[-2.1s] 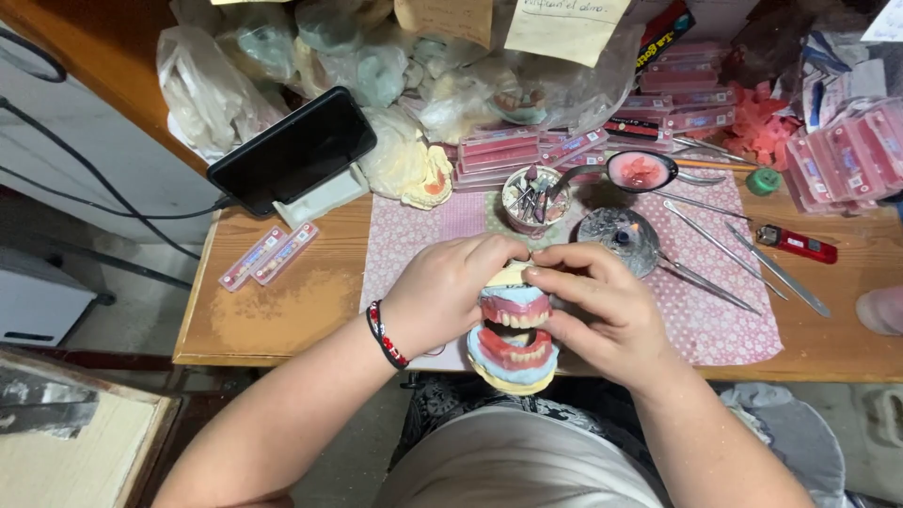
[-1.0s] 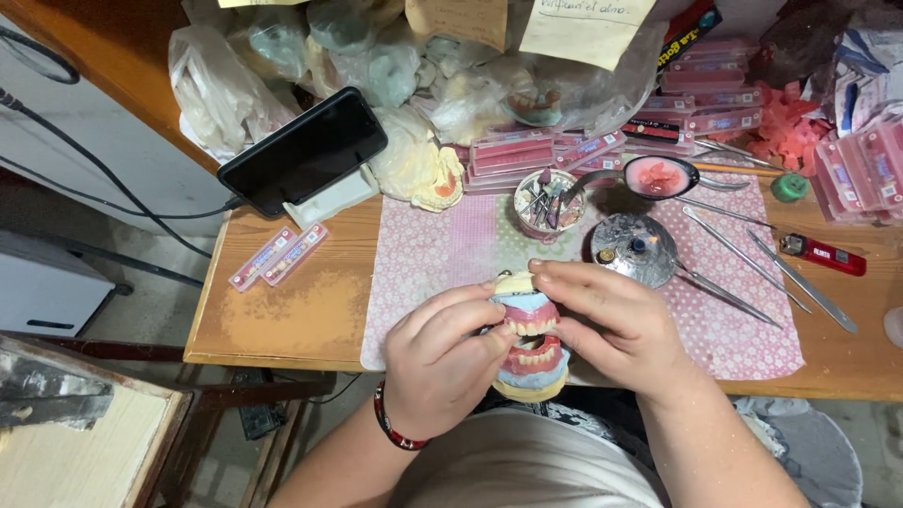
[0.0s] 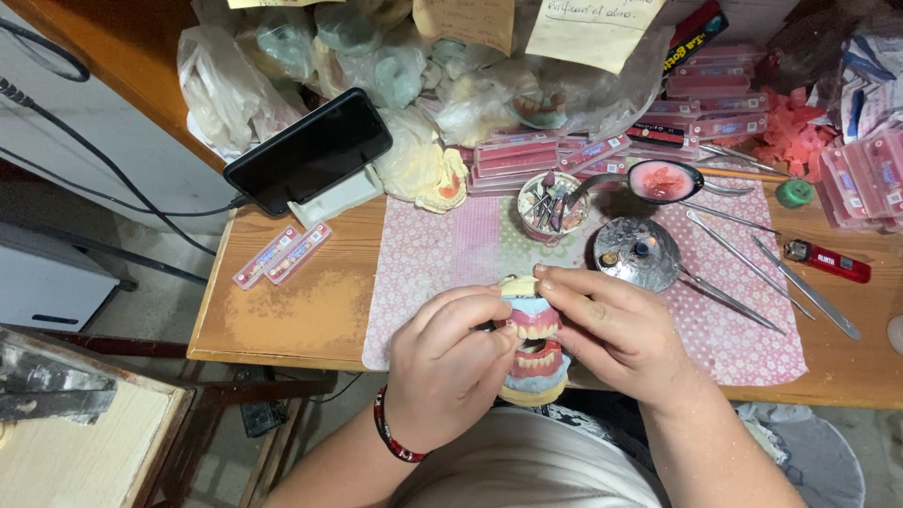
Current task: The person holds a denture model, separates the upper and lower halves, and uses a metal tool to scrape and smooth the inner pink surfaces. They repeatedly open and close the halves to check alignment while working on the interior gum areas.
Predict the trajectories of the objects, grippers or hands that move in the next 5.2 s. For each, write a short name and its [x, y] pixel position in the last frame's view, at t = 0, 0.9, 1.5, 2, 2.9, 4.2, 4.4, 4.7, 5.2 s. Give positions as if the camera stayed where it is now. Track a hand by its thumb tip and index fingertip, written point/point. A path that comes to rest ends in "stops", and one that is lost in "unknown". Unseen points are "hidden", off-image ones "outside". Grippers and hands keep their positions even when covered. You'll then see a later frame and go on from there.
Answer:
hinged denture model with pink wax gums: [532, 340] [530, 341] [527, 342] [529, 336] [532, 324] [529, 320] stops
left hand: [506, 333]/[503, 344] [503, 333]/[501, 343] [506, 326]/[510, 328] [499, 357]/[507, 288] [539, 364]/[529, 281] [502, 287]/[534, 253] [500, 274]/[531, 246] [496, 262]/[526, 232] [518, 290]/[520, 293]
right hand: [559, 328]/[543, 286] [557, 330]/[542, 288] [555, 330]/[541, 289] [566, 378]/[550, 283] [538, 375]/[547, 277] [538, 372]/[543, 271] [545, 394]/[548, 259] [548, 313]/[544, 239] [550, 298]/[541, 247]

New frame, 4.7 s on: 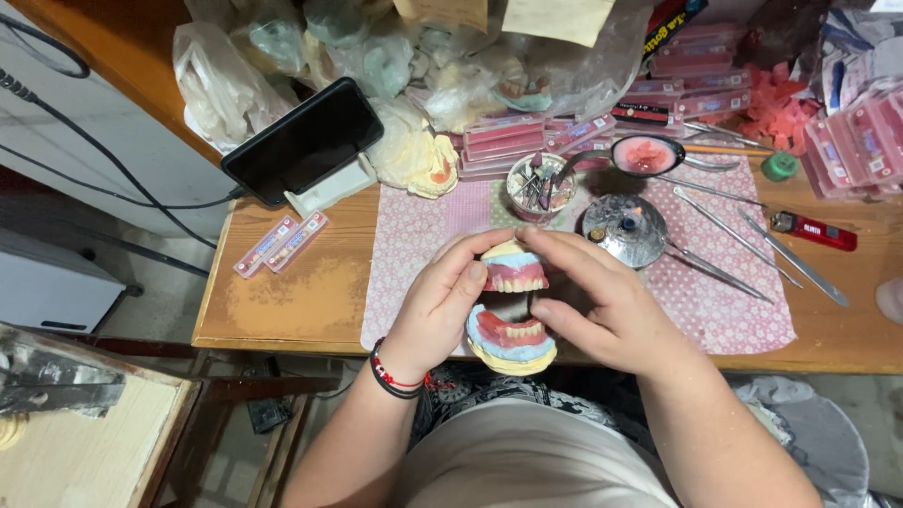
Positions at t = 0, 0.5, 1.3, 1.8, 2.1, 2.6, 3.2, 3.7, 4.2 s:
left hand: [482, 259]/[511, 229] [503, 286]/[505, 289] [494, 283]/[499, 291] [493, 287]/[498, 295] [502, 292]/[496, 298] [506, 296]/[505, 295] [492, 296]/[492, 293] [498, 294]/[493, 290] [520, 393]/[498, 248]
right hand: [535, 308]/[528, 235] [537, 293]/[527, 243] [533, 294]/[523, 244] [532, 296]/[522, 246] [539, 296]/[524, 251] [536, 298]/[524, 251] [531, 299]/[520, 250] [529, 297]/[520, 250] [532, 363]/[524, 252]

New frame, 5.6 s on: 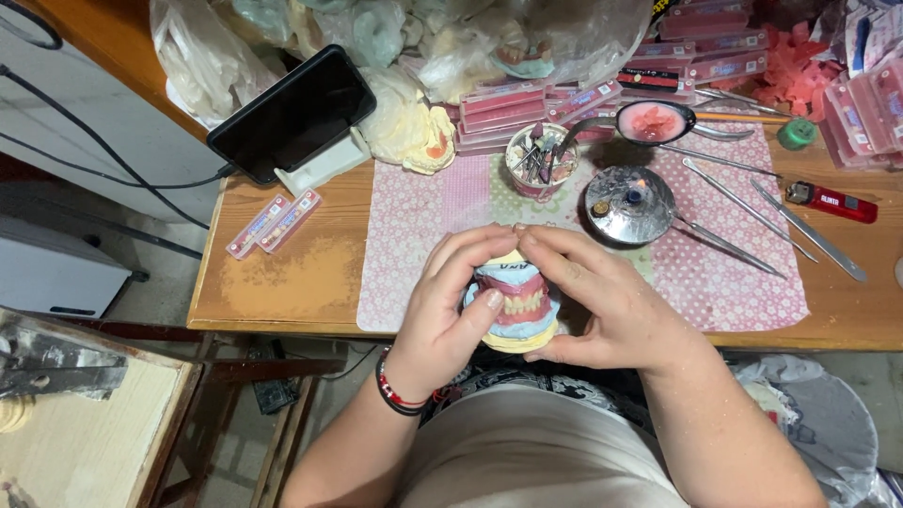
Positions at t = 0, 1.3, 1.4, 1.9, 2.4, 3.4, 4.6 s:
left hand: [499, 290]/[516, 238] [494, 311]/[487, 306] [494, 311]/[487, 306] [493, 309]/[489, 298] [489, 304]/[490, 295] [494, 299]/[473, 288] [523, 356]/[491, 235]

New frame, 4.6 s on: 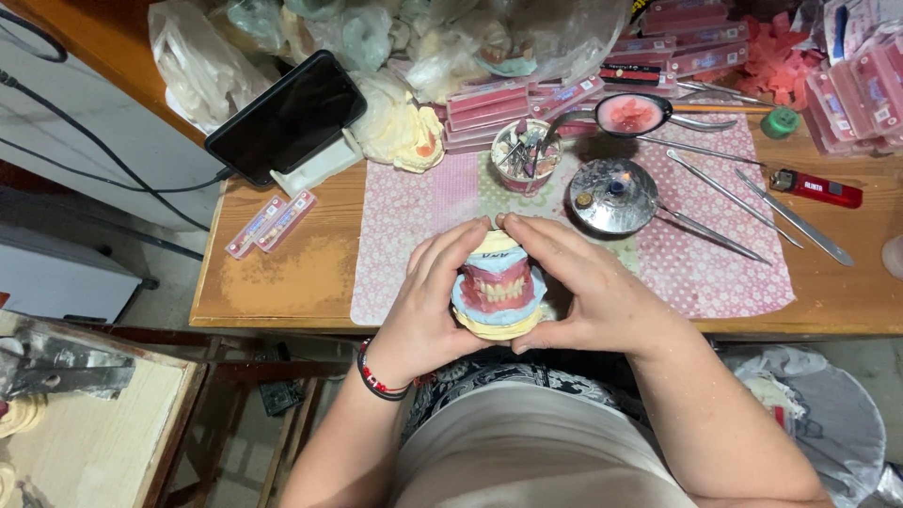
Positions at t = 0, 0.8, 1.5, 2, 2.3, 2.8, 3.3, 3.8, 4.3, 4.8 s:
hinged denture model with pink wax gums: [498, 285] [495, 284] [509, 267] [570, 275] [573, 262] [572, 274] stops
metal wax carving tool: [713, 236] [713, 236] [717, 221] [720, 212] [718, 203] [740, 155] [738, 157] [721, 196] [716, 197] [699, 210]
left hand: [520, 343]/[484, 224] [439, 270]/[505, 212] [494, 254]/[506, 198] [560, 257]/[557, 191] [569, 244]/[563, 182] [562, 253]/[563, 196] [562, 253]/[566, 197] [558, 251]/[569, 198] stops
right hand: [511, 348]/[510, 219] [540, 323]/[545, 225] [734, 244]/[710, 226] [713, 208]/[691, 197] [735, 207]/[694, 197] [752, 158]/[728, 151] [757, 167]/[726, 156] [757, 203]/[725, 196] [751, 203]/[722, 196] [736, 220]/[695, 214]

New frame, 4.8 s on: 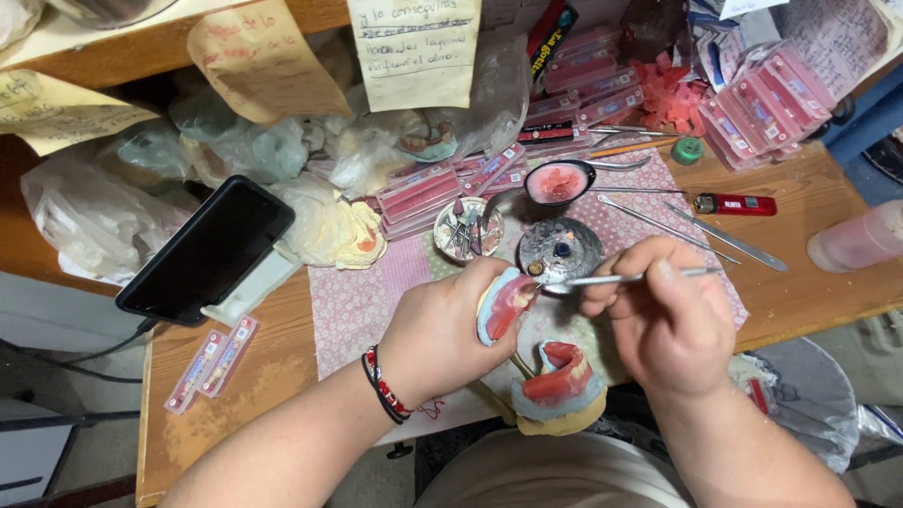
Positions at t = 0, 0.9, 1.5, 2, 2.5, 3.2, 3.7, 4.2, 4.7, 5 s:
metal wax carving tool: [628, 278] [617, 305] [621, 339] [651, 251] [651, 251] [674, 228] [646, 207] [642, 208] [652, 230] [642, 239]
left hand: [507, 327]/[506, 272] [515, 324]/[504, 270] [512, 321]/[501, 271] [507, 326]/[503, 272] [509, 325]/[503, 270] [506, 325]/[508, 270] [511, 322]/[510, 269] [512, 323]/[513, 270] [514, 323]/[519, 267] [522, 324]/[530, 267]
right hand: [662, 270]/[625, 268] [633, 312]/[605, 301] [630, 349]/[599, 333] [655, 240]/[637, 240] [652, 240]/[631, 239] [677, 217]/[653, 212] [654, 198]/[626, 194] [654, 202]/[624, 195] [665, 219]/[633, 215] [664, 233]/[635, 229]

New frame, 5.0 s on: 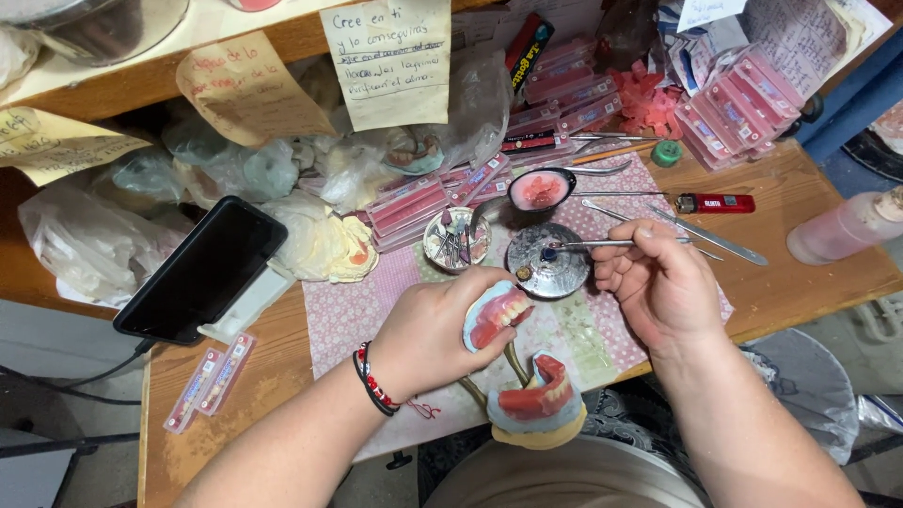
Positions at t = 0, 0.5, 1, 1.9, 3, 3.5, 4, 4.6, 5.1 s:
hinged denture model with pink wax gums: [515, 361] [516, 360] [515, 358] [516, 356] [518, 358] [519, 357] [504, 362] [497, 364] [495, 364]
metal wax carving tool: [621, 243] [618, 296] [608, 323] [599, 362] [624, 339] [659, 330] [622, 252] stops
right hand: [644, 236]/[616, 233] [633, 293]/[602, 286] [610, 324]/[581, 314] [577, 367]/[555, 350] [624, 341]/[600, 326] [648, 326]/[628, 310] [632, 238]/[604, 239] [637, 237]/[608, 239] [638, 237]/[611, 240]

